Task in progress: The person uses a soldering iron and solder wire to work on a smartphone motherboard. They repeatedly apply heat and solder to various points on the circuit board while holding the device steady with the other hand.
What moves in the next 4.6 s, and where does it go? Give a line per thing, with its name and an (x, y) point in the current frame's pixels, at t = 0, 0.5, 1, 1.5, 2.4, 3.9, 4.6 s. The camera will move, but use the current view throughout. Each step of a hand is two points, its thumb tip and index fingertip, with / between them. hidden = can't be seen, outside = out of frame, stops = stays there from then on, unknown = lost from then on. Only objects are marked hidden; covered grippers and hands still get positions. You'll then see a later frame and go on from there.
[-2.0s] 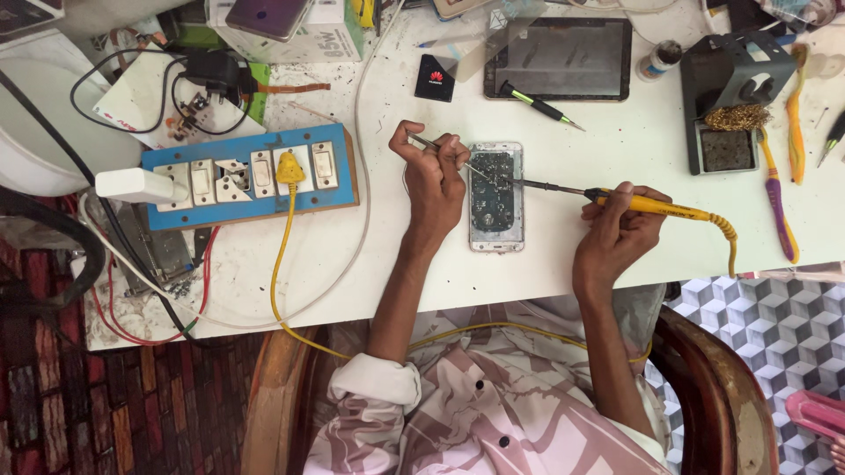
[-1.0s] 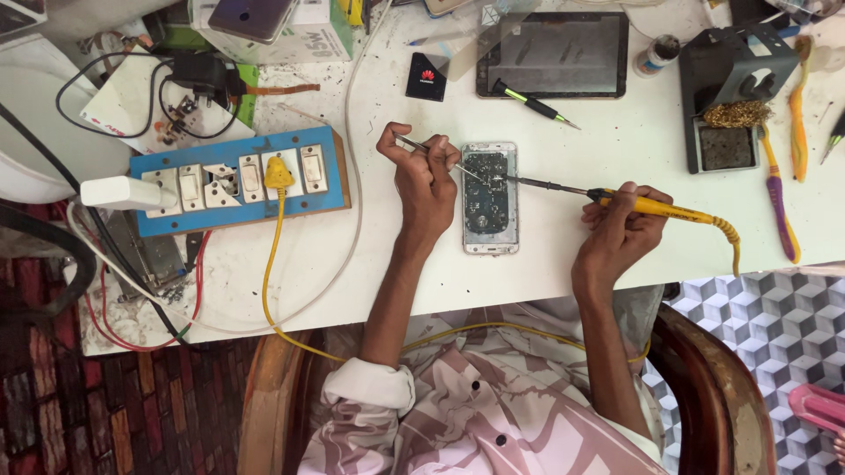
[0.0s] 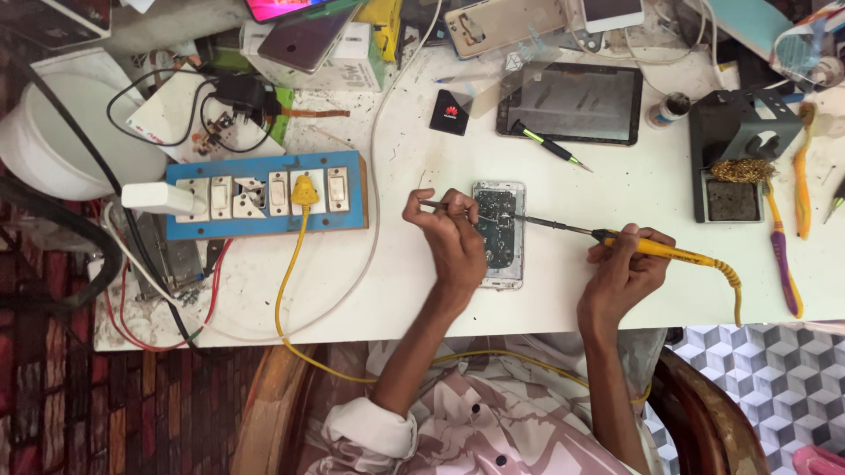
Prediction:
thin metal tweezers: (459, 212) (474, 212) (465, 204) (471, 193) (469, 191) (470, 192) (455, 178)
left hand: (454, 196)/(443, 191) (475, 204)/(464, 200) (462, 190)/(452, 172) (472, 185)/(461, 156) (469, 178)/(460, 152) (468, 178)/(463, 154) (454, 168)/(445, 147)
right hand: (635, 227)/(630, 235) (631, 226)/(626, 234) (641, 230)/(631, 235) (638, 227)/(631, 234) (646, 233)/(639, 238) (646, 241)/(638, 247) (640, 236)/(634, 243)

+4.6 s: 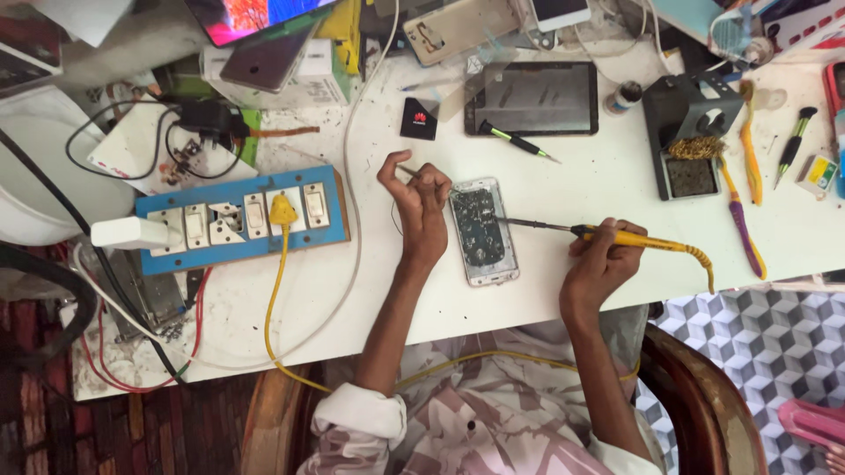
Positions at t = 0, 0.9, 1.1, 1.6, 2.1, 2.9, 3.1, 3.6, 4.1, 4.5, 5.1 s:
yellow soldering iron: (618, 237) (613, 236) (612, 238) (615, 239) (612, 240) (605, 252) (605, 250) (609, 245) (608, 239) (609, 239) (621, 224)
thin metal tweezers: (430, 182) (434, 168) (431, 196) (442, 205) (441, 203) (443, 202) (443, 201) (441, 198) (432, 194) stops
left hand: (428, 172)/(417, 153) (423, 156)/(415, 142) (428, 186)/(413, 168) (442, 198)/(427, 179) (440, 198)/(427, 180) (438, 192)/(429, 181) (439, 191)/(431, 179) (437, 187)/(429, 175) (426, 182)/(417, 172) stops
right hand: (612, 219)/(607, 227) (607, 218)/(601, 227) (606, 222)/(599, 229) (609, 220)/(603, 229) (605, 221)/(601, 230) (599, 235)/(602, 243) (599, 231)/(601, 240) (605, 227)/(605, 236) (603, 223)/(600, 233) (603, 220)/(599, 228) (618, 205)/(611, 215)

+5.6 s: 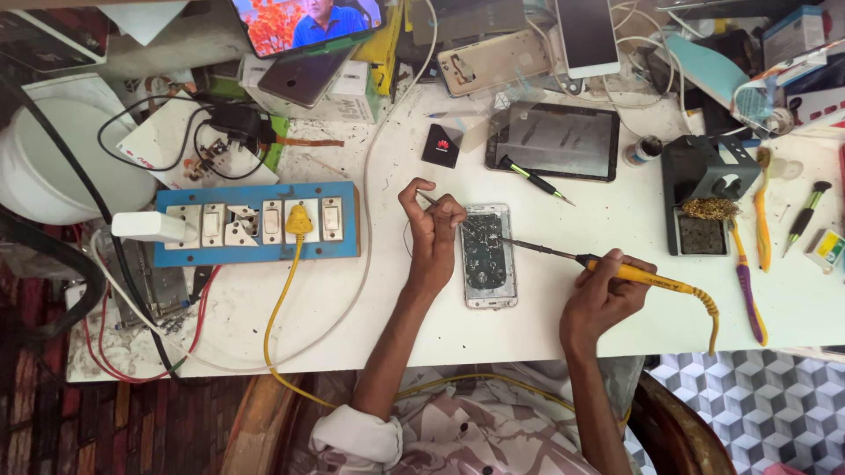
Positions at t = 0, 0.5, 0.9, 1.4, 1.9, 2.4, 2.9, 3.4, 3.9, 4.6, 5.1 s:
right hand: (617, 252)/(611, 259) (613, 248)/(609, 257) (627, 249)/(619, 260) (627, 244)/(619, 252) (631, 244)/(622, 253) (626, 241)/(618, 249) (630, 239)/(620, 248) (627, 243)/(619, 248) (626, 245)/(618, 256) (616, 246)/(609, 254) (614, 238)/(606, 249)

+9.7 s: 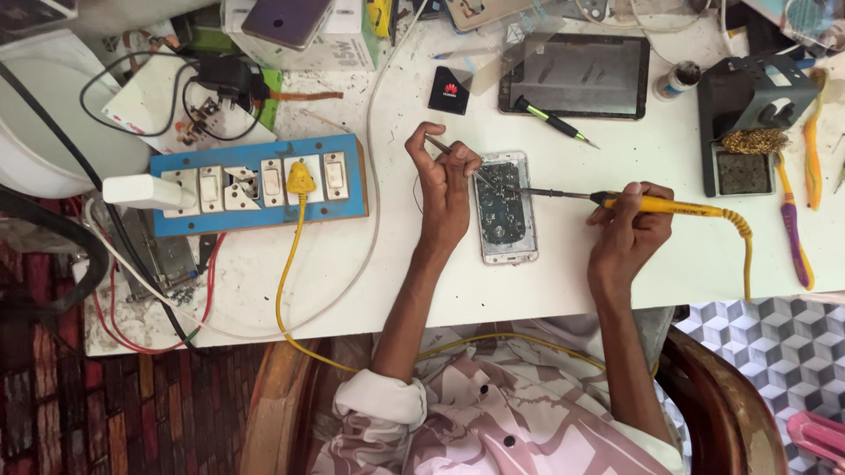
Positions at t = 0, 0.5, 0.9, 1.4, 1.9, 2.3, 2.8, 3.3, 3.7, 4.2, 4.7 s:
yellow soldering iron: (640, 203) (645, 215) (654, 217) (647, 217) (645, 215) stops
right hand: (636, 186)/(626, 195) (644, 198)/(634, 205) (653, 198)/(637, 205) (644, 195)/(633, 206) (642, 193)/(631, 205) (638, 194)/(630, 206) (636, 190)/(627, 202) (636, 192)/(627, 208) stops

